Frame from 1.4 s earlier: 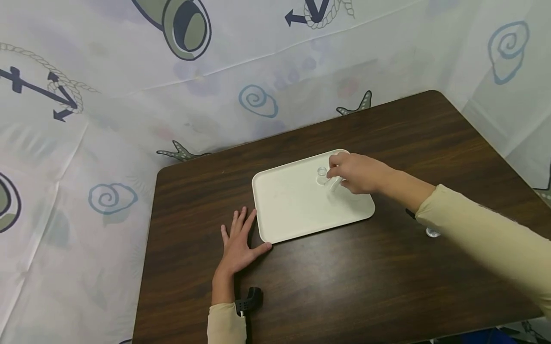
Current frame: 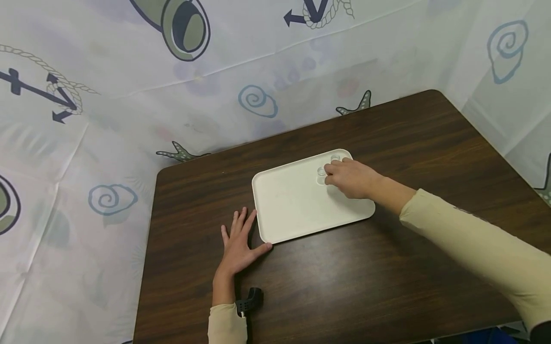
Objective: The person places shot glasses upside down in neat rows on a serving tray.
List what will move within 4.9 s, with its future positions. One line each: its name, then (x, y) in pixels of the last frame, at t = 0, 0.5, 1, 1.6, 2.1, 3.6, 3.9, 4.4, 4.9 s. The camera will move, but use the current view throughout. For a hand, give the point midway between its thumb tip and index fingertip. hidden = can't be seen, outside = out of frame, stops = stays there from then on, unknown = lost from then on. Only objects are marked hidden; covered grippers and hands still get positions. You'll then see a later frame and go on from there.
clear shot glass: (437, 229) (437, 229) (437, 229) (437, 229) (437, 229) (434, 224) (430, 206) (403, 178) (374, 173)
right hand: (326, 185) (325, 184) (323, 187) (351, 175) (410, 171) (422, 226) (419, 210) (393, 183) (365, 178)

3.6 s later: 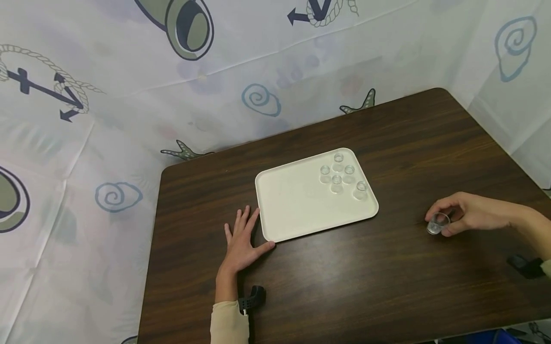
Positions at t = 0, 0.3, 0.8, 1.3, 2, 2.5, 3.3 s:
clear shot glass: (438, 224) (434, 206) (407, 178) (378, 172) (351, 199) (346, 204) (345, 203)
right hand: (426, 226) (423, 210) (397, 182) (368, 177) (345, 195) (341, 200) (341, 200)

